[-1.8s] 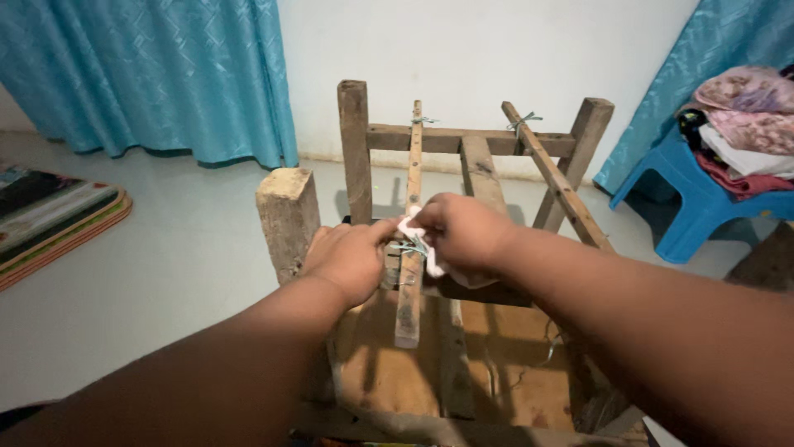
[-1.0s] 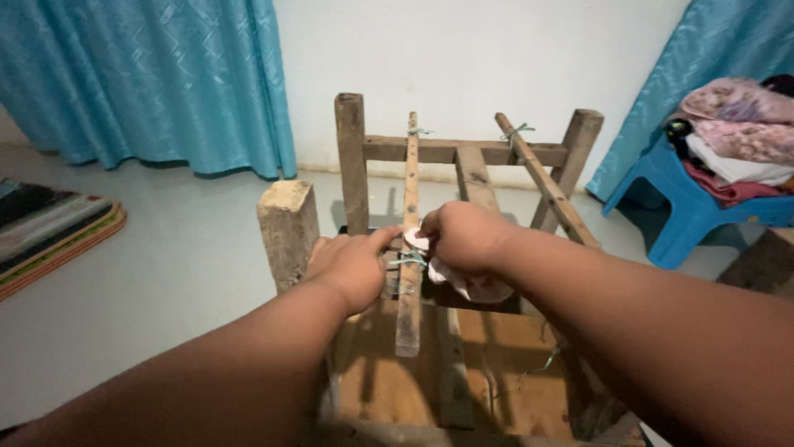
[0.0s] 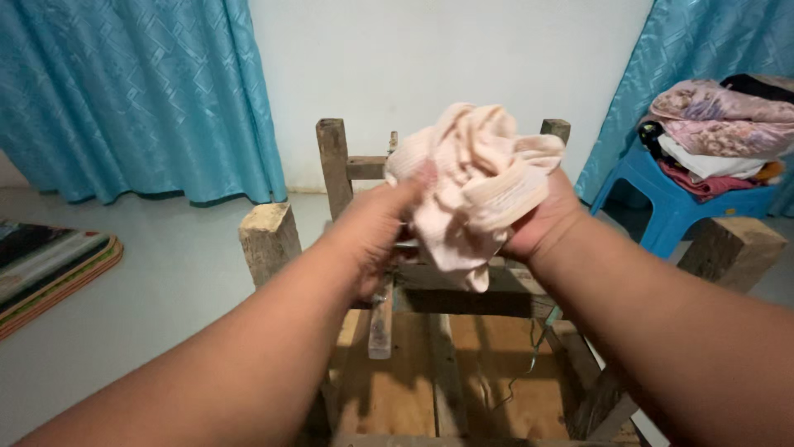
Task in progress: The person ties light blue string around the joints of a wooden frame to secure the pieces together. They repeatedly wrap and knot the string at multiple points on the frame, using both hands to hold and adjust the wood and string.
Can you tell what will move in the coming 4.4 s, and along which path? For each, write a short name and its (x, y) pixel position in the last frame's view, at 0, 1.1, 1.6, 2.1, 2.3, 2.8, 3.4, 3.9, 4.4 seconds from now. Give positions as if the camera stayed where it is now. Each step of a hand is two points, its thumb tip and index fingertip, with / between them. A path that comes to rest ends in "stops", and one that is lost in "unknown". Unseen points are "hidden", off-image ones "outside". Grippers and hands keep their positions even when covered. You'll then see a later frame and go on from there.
pale pink knitted cloth: (474, 184) (253, 222) (251, 241) (271, 239) (270, 236) (287, 231) stops
wooden table frame: (444, 293) (444, 293) (444, 293) (444, 293) (441, 288) (498, 285) stops
thin wooden slat: (532, 223) (532, 223) (532, 223) (532, 223) (532, 223) (540, 227) (563, 233) (564, 241) (564, 243)
left hand: (428, 183)/(435, 204) (318, 275)/(311, 243) (320, 204)/(296, 180) (306, 204)/(297, 203) (304, 204)/(294, 200) (359, 198)/(328, 170) (503, 309)/(475, 252) (490, 322)/(472, 249) (486, 319)/(472, 248)
right hand: (494, 134)/(464, 131) (452, 269)/(459, 254) (451, 270)/(457, 255) (451, 269)/(456, 256) (449, 272)/(454, 257) (531, 209)/(535, 209) (548, 251)/(562, 241) (541, 273)/(559, 246) (541, 273)/(560, 248)

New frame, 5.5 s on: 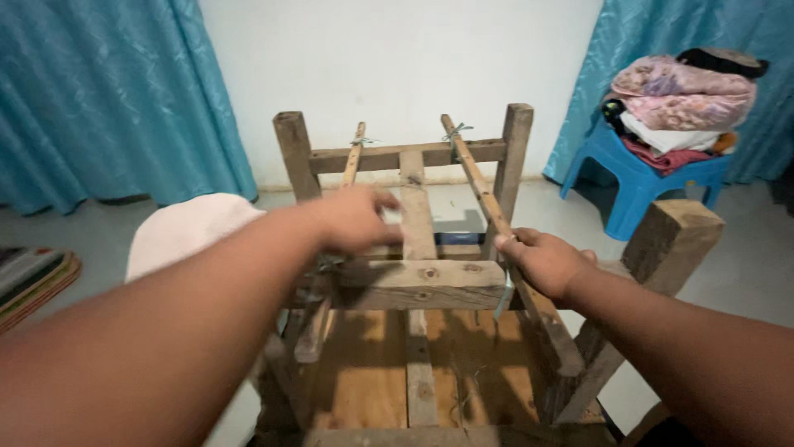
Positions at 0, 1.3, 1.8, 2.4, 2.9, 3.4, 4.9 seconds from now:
wooden table frame: (419, 282) (423, 280) (430, 283) stops
left hand: (404, 237)/(396, 206) (350, 241)/(329, 253) (352, 248)/(328, 257) (335, 231)/(327, 256) (335, 230)/(326, 253) (334, 229)/(319, 253) (337, 236)/(326, 246)

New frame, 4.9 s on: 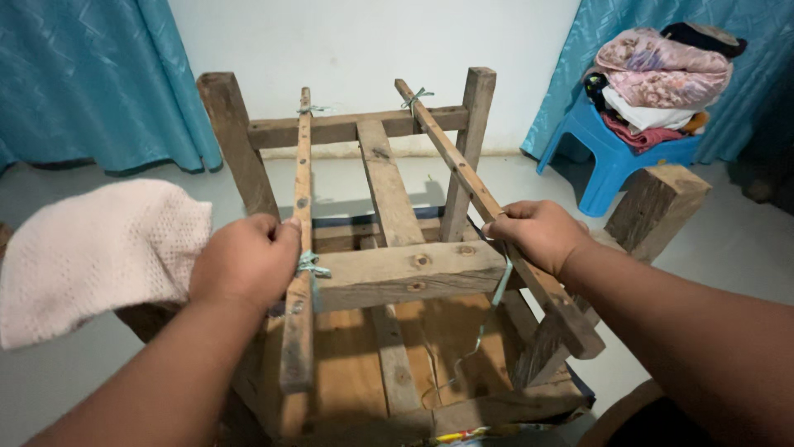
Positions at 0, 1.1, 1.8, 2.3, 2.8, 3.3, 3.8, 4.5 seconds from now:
wooden table frame: (407, 273) (440, 287) (434, 288) (434, 285) (440, 281) (442, 280) (442, 282) (447, 285)
left hand: (291, 222)/(280, 233) (275, 224)/(261, 236) (271, 226)/(260, 234) (272, 228)/(262, 234) (276, 230)/(267, 237) (277, 229)/(269, 237) (278, 228)/(268, 236) (275, 226)/(260, 237)
right hand: (489, 231)/(492, 234) (480, 237)/(484, 244) (476, 242)/(482, 244) (478, 242)/(481, 245) (480, 237)/(486, 242) (481, 236)/(485, 240) (480, 237)/(486, 240) (476, 239)/(482, 249)

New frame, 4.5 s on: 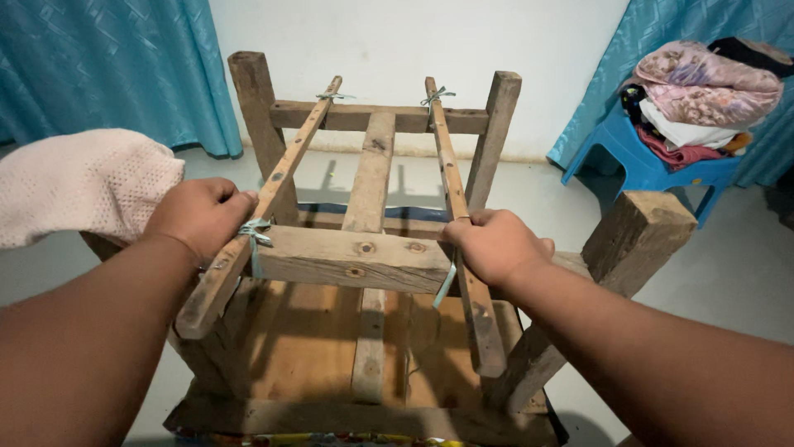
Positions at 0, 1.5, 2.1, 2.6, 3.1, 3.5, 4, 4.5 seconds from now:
wooden table frame: (357, 258) (363, 258) (420, 268) stops
left hand: (252, 194)/(241, 205) (255, 199)/(247, 209) (347, 198)/(328, 171) (414, 218)/(385, 199) (413, 225)/(375, 199) stops
right hand: (446, 232)/(456, 244) (457, 232)/(465, 240) (462, 227)/(464, 239) (461, 234)/(468, 244) (458, 233)/(469, 242) (457, 234)/(469, 243) (448, 236)/(468, 239) (453, 235)/(470, 235)

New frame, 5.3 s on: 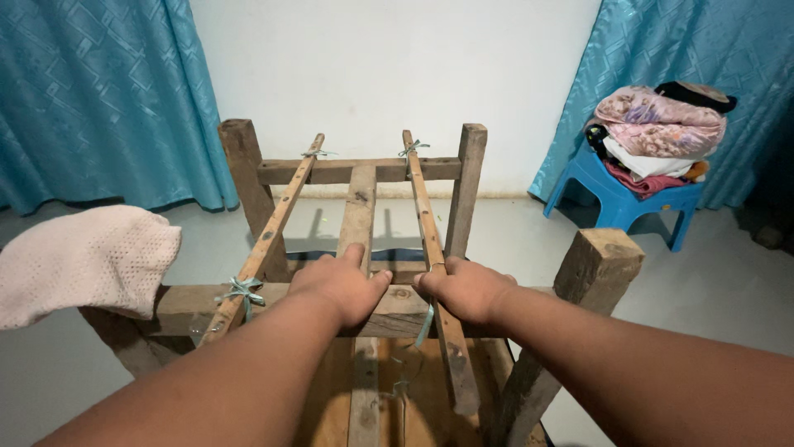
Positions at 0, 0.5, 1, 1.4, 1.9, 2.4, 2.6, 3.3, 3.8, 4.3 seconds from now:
light blue string: (426, 324) (426, 324) (426, 324) (428, 319) (421, 315) (422, 311) (424, 290) (407, 251) (397, 256) (400, 255)
left hand: (385, 274)/(355, 250) (385, 275)/(355, 250) (398, 272)/(376, 250) (430, 280)/(417, 278) (440, 290)/(419, 293) (436, 283)/(414, 293) (426, 286)/(411, 291) (400, 257)/(396, 265) (398, 254)/(395, 261) (398, 253)/(390, 263)
right hand: (418, 280)/(447, 276) (416, 282)/(444, 276) (418, 264)/(445, 273) (433, 249)/(424, 290) (435, 265)/(435, 280) (434, 261)/(440, 269) (441, 259)/(442, 271) (446, 229)/(448, 221) (408, 250)/(402, 253) (413, 251)/(408, 256)

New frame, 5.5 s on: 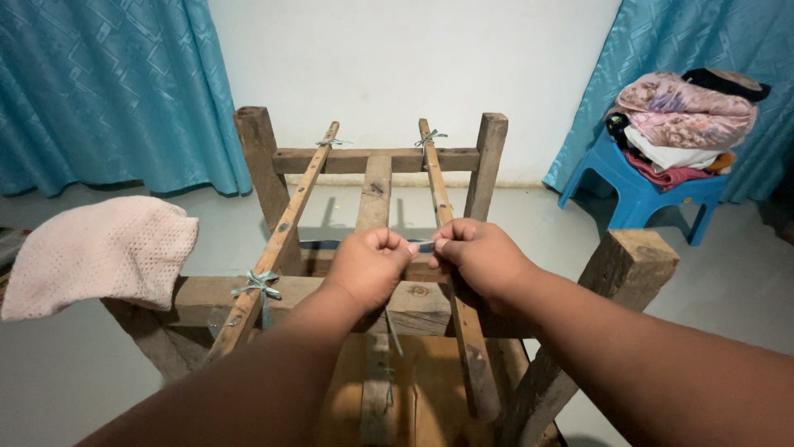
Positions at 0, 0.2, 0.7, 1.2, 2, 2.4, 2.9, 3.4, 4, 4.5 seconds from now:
light blue string: (422, 243) (427, 229) (376, 358) (428, 238) (446, 243) (442, 250) (422, 253) (430, 239) (435, 239) (427, 232)
left hand: (415, 248)/(410, 257) (409, 237)/(407, 251) (401, 224)/(402, 249) (409, 232)/(405, 253) (424, 252)/(411, 269) (421, 248)/(409, 269) (421, 248)/(411, 266) (420, 243)/(412, 263) (403, 234)/(403, 250) (391, 226)/(392, 245)
right hand: (440, 245)/(437, 248) (460, 232)/(455, 236) (484, 235)/(478, 235) (456, 225)/(448, 222) (493, 225)/(488, 234) (506, 242)/(501, 235) (423, 255)/(418, 251) (444, 238)/(438, 243) (481, 239)/(477, 245) (482, 240)/(479, 241)

